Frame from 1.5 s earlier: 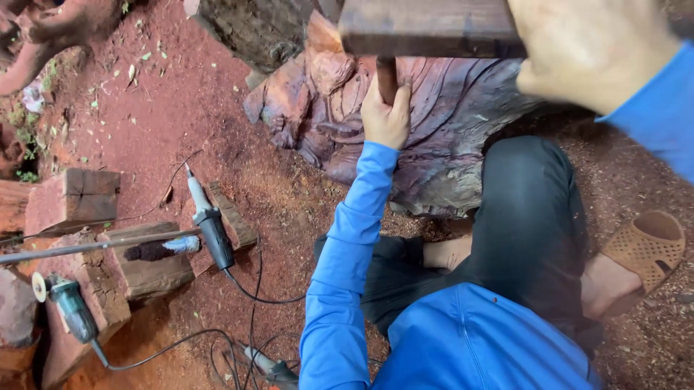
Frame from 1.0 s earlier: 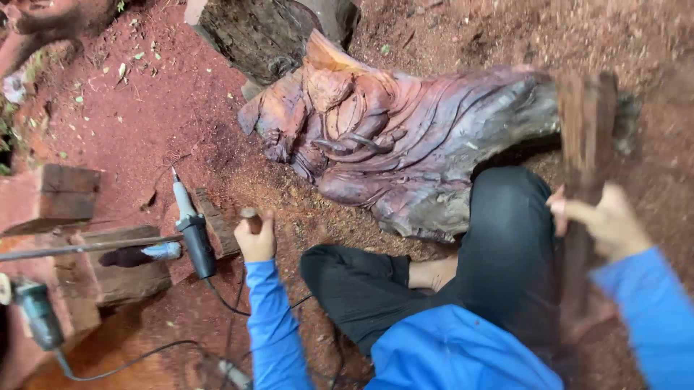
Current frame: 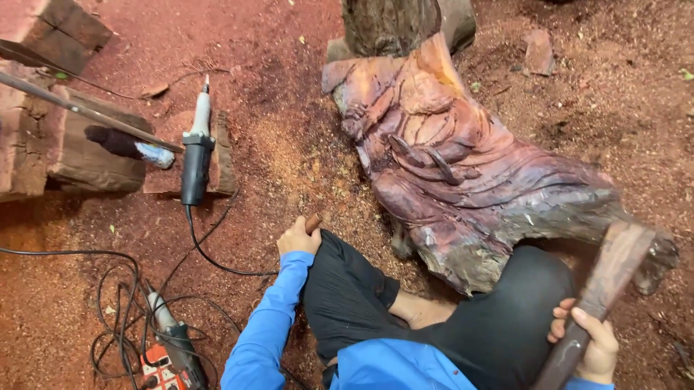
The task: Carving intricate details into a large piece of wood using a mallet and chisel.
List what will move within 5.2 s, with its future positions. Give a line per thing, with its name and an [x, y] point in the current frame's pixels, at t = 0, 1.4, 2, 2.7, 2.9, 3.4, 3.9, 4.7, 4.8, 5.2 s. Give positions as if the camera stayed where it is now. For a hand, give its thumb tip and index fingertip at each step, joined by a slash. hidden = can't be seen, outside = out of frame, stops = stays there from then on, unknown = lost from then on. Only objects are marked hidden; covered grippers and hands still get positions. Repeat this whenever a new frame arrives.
dark wooden mallet: [594, 303] [539, 301] [367, 254] [362, 254] [363, 250] [379, 252] [357, 286] [375, 241] [372, 244] [378, 225]
wooden-handled chisel: [310, 225] [338, 158] [357, 170] [358, 177] [355, 180] [365, 166] [361, 177] [365, 164] [364, 165] [384, 160]
left hand: [316, 229]/[305, 231] [348, 157]/[332, 150] [364, 174]/[356, 171] [371, 174]/[362, 171] [367, 173]/[359, 172] [365, 169]/[360, 169] [376, 173]/[367, 170] [379, 160]/[372, 154] [380, 160]/[373, 153] [391, 144]/[389, 141]
right hand: [581, 315]/[567, 304] [502, 361]/[514, 333] [407, 309]/[412, 272] [405, 300]/[409, 267] [404, 302]/[410, 266] [408, 304]/[416, 274] [405, 321]/[405, 289] [412, 293]/[419, 265] [410, 296]/[418, 267] [408, 282]/[421, 255]

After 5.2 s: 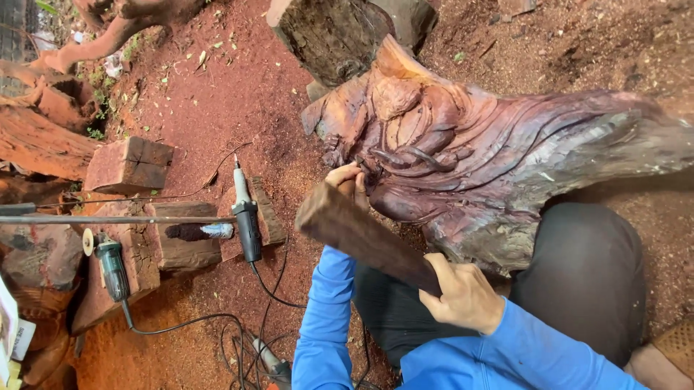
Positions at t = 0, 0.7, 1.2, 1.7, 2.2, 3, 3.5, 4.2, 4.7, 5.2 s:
dark wooden mallet: [374, 243] [623, 275] [669, 250] outside outside outside [632, 119] outside [651, 116] [642, 115]
wooden-handled chisel: [348, 185] [294, 269] [433, 297] [466, 338] [475, 333] [516, 124] [518, 112] [523, 106] [524, 105] [519, 114]
left hand: [348, 168]/[345, 166] [304, 245]/[298, 242] [446, 303]/[437, 289] [493, 360]/[486, 347] [507, 367]/[505, 351] [568, 111]/[555, 127] [551, 99]/[546, 97] [580, 96]/[565, 98] [568, 99]/[562, 91] [559, 108]/[554, 108]
right hand: [424, 288]/[425, 258] [611, 352]/[619, 321] unknown

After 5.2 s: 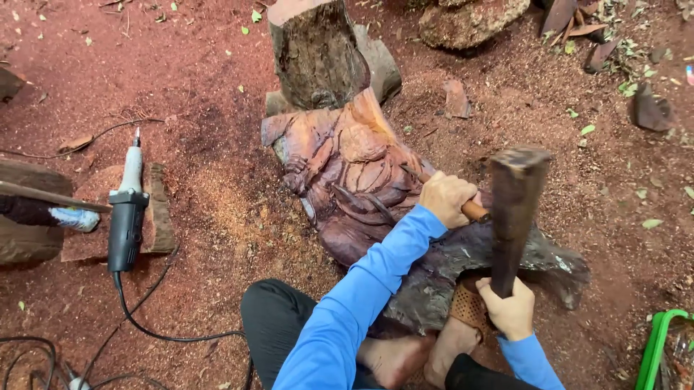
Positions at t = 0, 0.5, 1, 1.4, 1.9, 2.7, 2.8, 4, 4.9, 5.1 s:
dark wooden mallet: [512, 225] [538, 224] [589, 234] [612, 271] [505, 210] [640, 260] [515, 180] [646, 249] [534, 179] [651, 265]
wooden-handled chisel: [447, 195] [447, 196] [443, 188] [448, 183] [435, 180] [424, 172] [433, 170] [439, 180] [451, 168] [451, 174]
left hand: [473, 202]/[471, 200] [483, 194]/[472, 205] [474, 177]/[464, 190] [479, 177]/[475, 185] [466, 184]/[466, 186] [451, 153]/[443, 173] [455, 158]/[450, 163] [466, 169]/[459, 181] [485, 170]/[474, 170] [479, 165]/[474, 175]
right hand: [485, 284]/[487, 283] [491, 286]/[496, 280] [519, 277]/[528, 269] [521, 269]/[531, 271] [499, 273]/[506, 269] [556, 266]/[565, 257] [523, 264]/[527, 249] [544, 260]/[545, 266] [537, 264]/[543, 246] [557, 261]/[568, 258]

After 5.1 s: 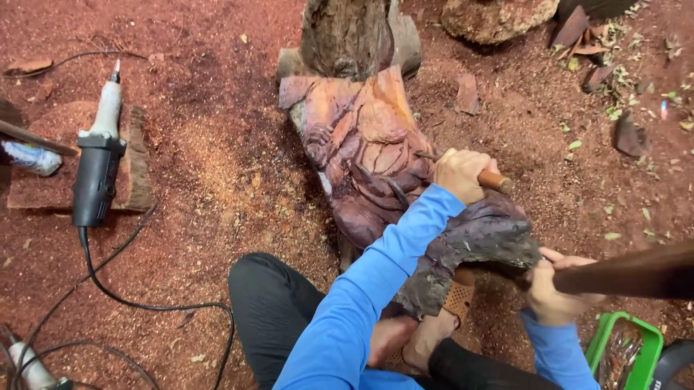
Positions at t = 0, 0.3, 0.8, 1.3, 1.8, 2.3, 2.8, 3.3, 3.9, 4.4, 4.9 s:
dark wooden mallet: [634, 274] [569, 200] [563, 194] [655, 239] [511, 182] [563, 178] [518, 176] [547, 193] [536, 205] [508, 215] [507, 250]
wooden-handled chisel: [463, 170] [459, 174] [469, 183] [461, 167] [452, 165] [460, 169] [453, 158] [459, 166] [472, 175] [475, 203] [461, 200]
left hand: [493, 165]/[486, 174] [489, 172]/[482, 176] [501, 174]/[490, 185] [485, 147]/[473, 168] [490, 158]/[470, 167] [495, 167]/[491, 170] [484, 149]/[474, 160] [481, 151]/[474, 162] [506, 167]/[493, 175] [498, 216]/[494, 209] [481, 222]/[482, 217]
right hand: [548, 263]/[562, 262] [519, 263]/[525, 256] [515, 268]/[528, 251] [581, 261]/[593, 242] [545, 255]/[561, 239] [534, 258]/[548, 241] [525, 255]/[541, 235] [515, 254]/[531, 241] [498, 262]/[508, 252] [478, 268]/[490, 263] [477, 292]/[484, 275]

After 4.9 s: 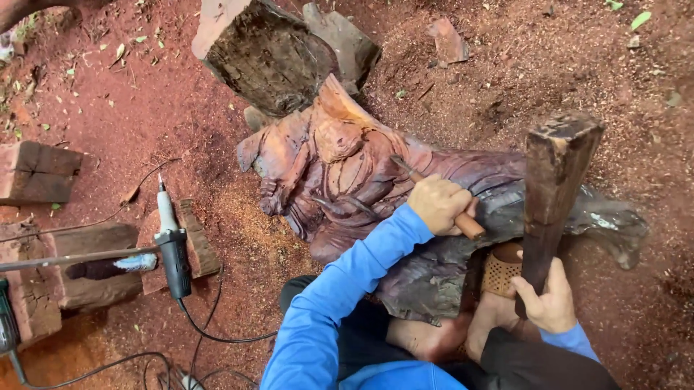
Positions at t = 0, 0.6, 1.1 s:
dark wooden mallet: [549, 217] [554, 200] [501, 211]
left hand: [471, 212]/[465, 208] [467, 203]/[461, 197] [459, 192]/[454, 181]
right hand: [518, 281]/[525, 257] [501, 268]/[510, 266] [492, 274]/[497, 271]

